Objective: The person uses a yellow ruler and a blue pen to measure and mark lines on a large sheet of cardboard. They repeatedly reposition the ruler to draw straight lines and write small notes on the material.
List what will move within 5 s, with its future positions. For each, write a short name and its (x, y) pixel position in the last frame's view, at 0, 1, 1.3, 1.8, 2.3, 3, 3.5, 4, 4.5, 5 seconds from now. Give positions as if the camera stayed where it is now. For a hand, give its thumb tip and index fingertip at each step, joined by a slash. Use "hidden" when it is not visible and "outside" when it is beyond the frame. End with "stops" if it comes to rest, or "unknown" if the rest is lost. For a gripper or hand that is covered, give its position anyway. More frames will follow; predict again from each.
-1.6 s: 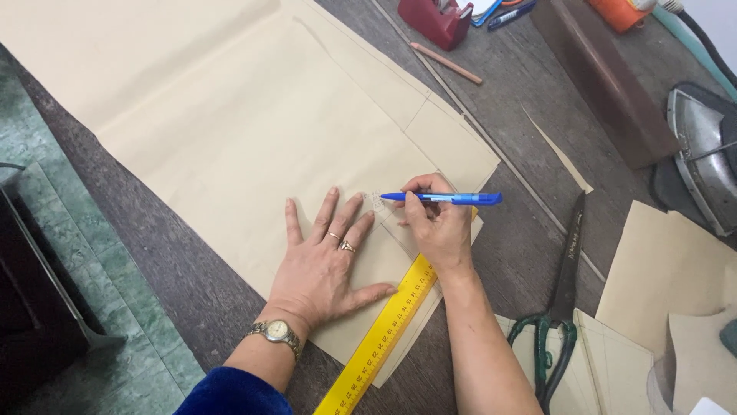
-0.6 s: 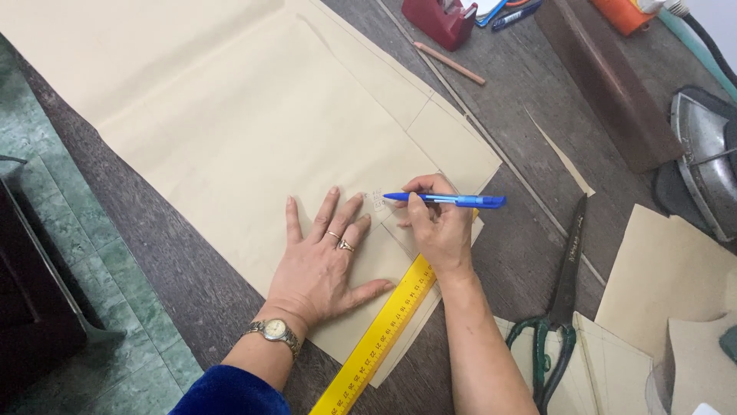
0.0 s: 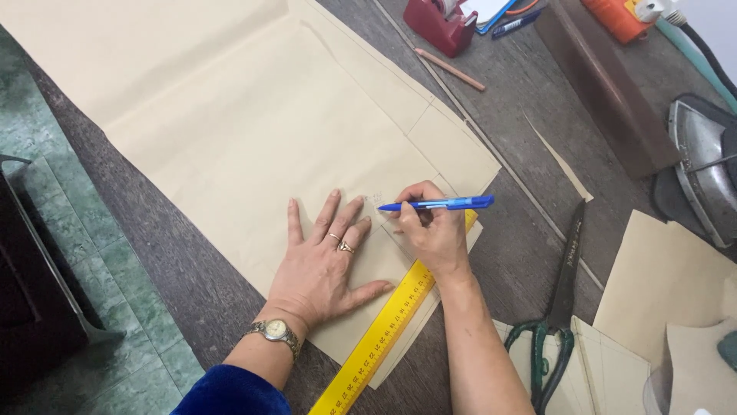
yellow ruler: (375, 342) (375, 342) (375, 342) (375, 342) (375, 342) (353, 339) (307, 331) (330, 385) (328, 375) (341, 362)
blue ballpoint pen: (438, 204) (438, 204) (438, 203) (461, 200) (474, 197) (550, 295) (496, 318) (485, 309) (489, 308) (502, 319)
left hand: (392, 287)/(368, 219) (388, 280)/(367, 221) (388, 279)/(367, 220) (387, 280)/(370, 222) (381, 313)/(366, 246) outside/(290, 396) outside/(251, 413) outside outside outside/(294, 396)
right hand: (405, 203)/(400, 203) (404, 204)/(401, 202) (404, 200)/(401, 201) (429, 192)/(420, 191) (445, 188)/(437, 187) (540, 260)/(528, 232) (486, 300)/(485, 275) (477, 293)/(478, 266) (484, 294)/(482, 265) (509, 306)/(495, 283)

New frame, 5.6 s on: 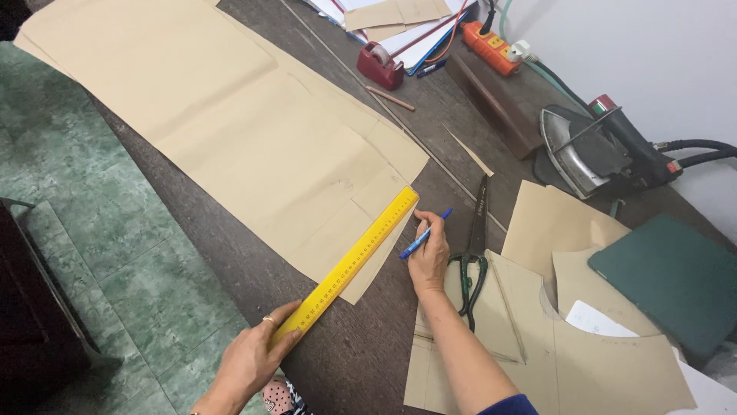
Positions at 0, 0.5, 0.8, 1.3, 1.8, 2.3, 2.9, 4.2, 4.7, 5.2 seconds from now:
yellow ruler: (327, 290) (327, 290) (326, 292) (326, 292) (326, 292) (326, 292) (326, 292) (329, 289) (342, 269) (346, 271)
blue ballpoint pen: (425, 235) (424, 235) (424, 235) (424, 235) (424, 235) (424, 234) (424, 234) (429, 232) (433, 204) (433, 214)
left hand: (297, 330)/(300, 305) (297, 330)/(299, 305) (298, 330)/(299, 304) (298, 331)/(299, 305) (297, 330)/(300, 305) (297, 330)/(300, 305) (298, 330)/(300, 305) (297, 328)/(300, 303) (310, 325)/(301, 295) (328, 310)/(328, 286)
right hand: (423, 225)/(420, 217) (423, 224)/(419, 218) (423, 224)/(418, 218) (422, 224)/(419, 217) (422, 224)/(418, 217) (423, 224)/(417, 218) (422, 224)/(417, 218) (427, 220)/(422, 214) (424, 195)/(418, 197) (424, 202)/(414, 202)

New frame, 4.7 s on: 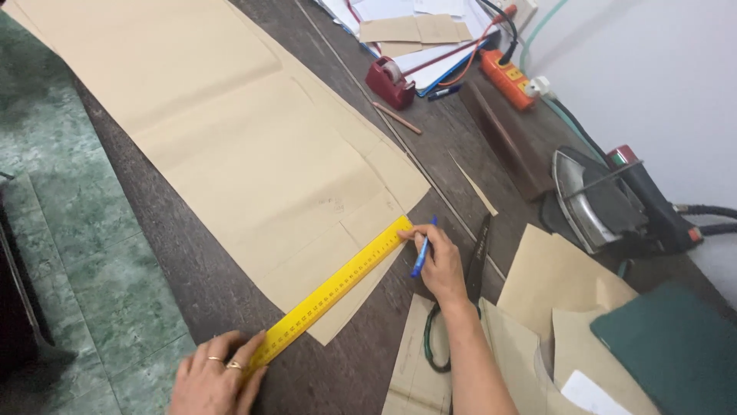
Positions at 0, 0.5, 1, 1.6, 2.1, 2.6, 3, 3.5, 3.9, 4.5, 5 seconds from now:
blue ballpoint pen: (424, 248) (422, 259) (422, 260) (426, 259) (475, 253) (450, 253) (442, 254) stops
left hand: (265, 371)/(260, 333) (288, 356)/(291, 328) stops
right hand: (415, 236)/(408, 236) (414, 245)/(403, 242) (415, 247)/(403, 242) (417, 245)/(406, 241) (461, 236)/(444, 231) (426, 248)/(420, 247) (419, 252)/(414, 251) stops

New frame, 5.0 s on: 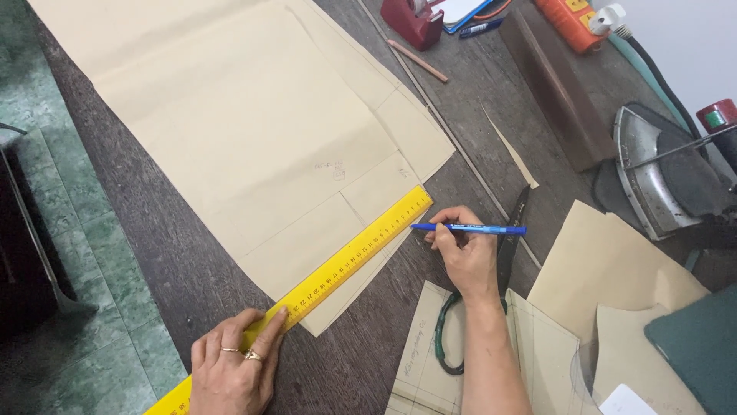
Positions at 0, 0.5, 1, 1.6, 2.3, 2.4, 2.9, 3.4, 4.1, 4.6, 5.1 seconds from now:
yellow ruler: (310, 288) (310, 287) (311, 288) (313, 286) (312, 285) (312, 287) (308, 292) (310, 294) (275, 330) stops
blue ballpoint pen: (469, 228) (468, 228) (468, 229) (469, 227) (474, 227) (474, 227) (480, 239) (455, 279) (460, 279) (458, 280) (424, 295)
left hand: (277, 333)/(281, 307) (278, 333)/(280, 307) (278, 331)/(281, 307) (278, 333)/(280, 305) (279, 331)/(279, 306) (279, 330)/(281, 306) (278, 337)/(281, 309) (281, 338)/(286, 312) (209, 399)/(215, 360) (213, 392)/(229, 350) (216, 394)/(231, 352)
right hand: (440, 225)/(433, 224) (440, 227)/(433, 224) (441, 226)/(434, 224) (440, 224)/(434, 222) (444, 225)/(437, 225) (443, 223)/(437, 223) (440, 232)/(438, 226) (426, 266)/(421, 262) (432, 265)/(426, 260) (430, 267)/(424, 262) (393, 294)/(387, 287)

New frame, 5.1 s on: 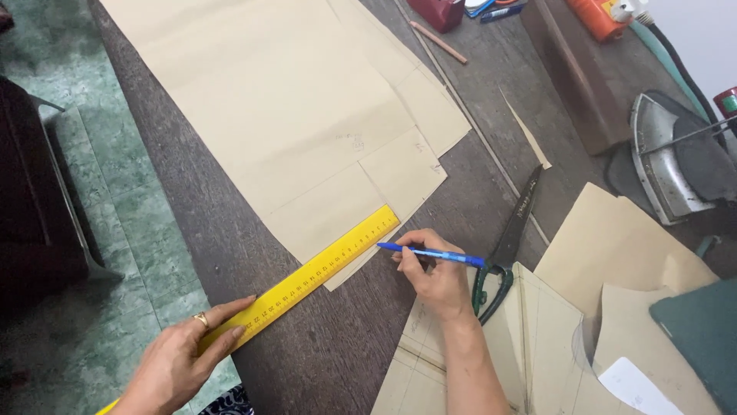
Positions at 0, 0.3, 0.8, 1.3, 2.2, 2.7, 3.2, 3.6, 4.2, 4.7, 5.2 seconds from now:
yellow ruler: (296, 285) (298, 285) (298, 285) (297, 285) (296, 287) (296, 286) (297, 286) (294, 290) (268, 310) stops
blue ballpoint pen: (432, 252) (428, 253) (430, 254) (404, 268) (418, 262) (407, 269) (408, 269) (430, 260) (442, 251) (441, 251) (413, 264)
left hand: (237, 333)/(251, 300) (238, 331)/(252, 300) (237, 332)/(253, 299) (237, 332)/(251, 299) (237, 332)/(253, 301) (237, 332)/(252, 300) (237, 334)/(253, 300) (233, 341)/(246, 307) (193, 370)/(211, 334) (196, 369)/(212, 332) (198, 367)/(215, 331)
right hand: (402, 250)/(398, 245) (400, 251)/(396, 245) (401, 252)/(397, 248) (374, 269)/(369, 264) (388, 260)/(383, 261) (378, 268)/(370, 262) (379, 269)/(371, 266) (401, 258)/(393, 258) (415, 245)/(406, 246) (413, 246)/(405, 246) (382, 265)/(380, 262)

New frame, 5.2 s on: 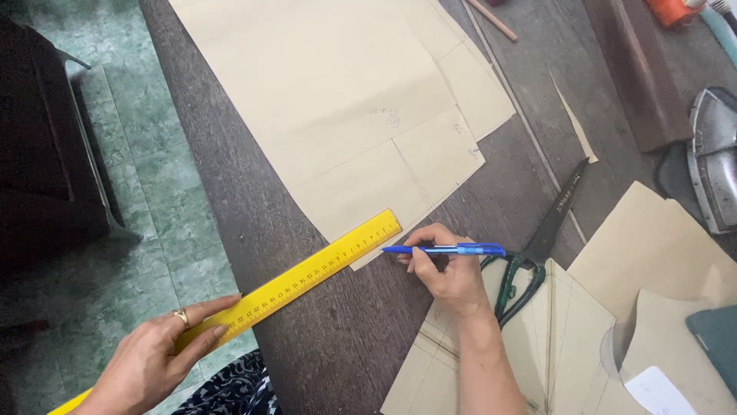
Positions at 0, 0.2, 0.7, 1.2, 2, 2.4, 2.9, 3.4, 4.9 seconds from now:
yellow ruler: (291, 284) (292, 282) (292, 281) (272, 213) (314, 169) (317, 168) (323, 207) (327, 222) (351, 239)
blue ballpoint pen: (443, 250) (444, 249) (438, 250) (439, 251) (532, 231) (530, 230) (532, 227) (523, 194) (523, 197)
left hand: (217, 333)/(234, 300) (217, 334)/(234, 299) (218, 333)/(234, 300) (207, 272)/(220, 245) (302, 191)/(300, 157) (301, 189)/(300, 157) (285, 234)/(281, 224) (288, 251)/(295, 236) (316, 261)/(326, 236)
right hand: (411, 249)/(408, 245) (412, 248)/(407, 246) (408, 249)/(403, 244) (407, 250)/(406, 250) (506, 216)/(498, 217) (503, 216)/(497, 216) (507, 212)/(499, 213) (494, 183)/(488, 178) (497, 184)/(487, 182)

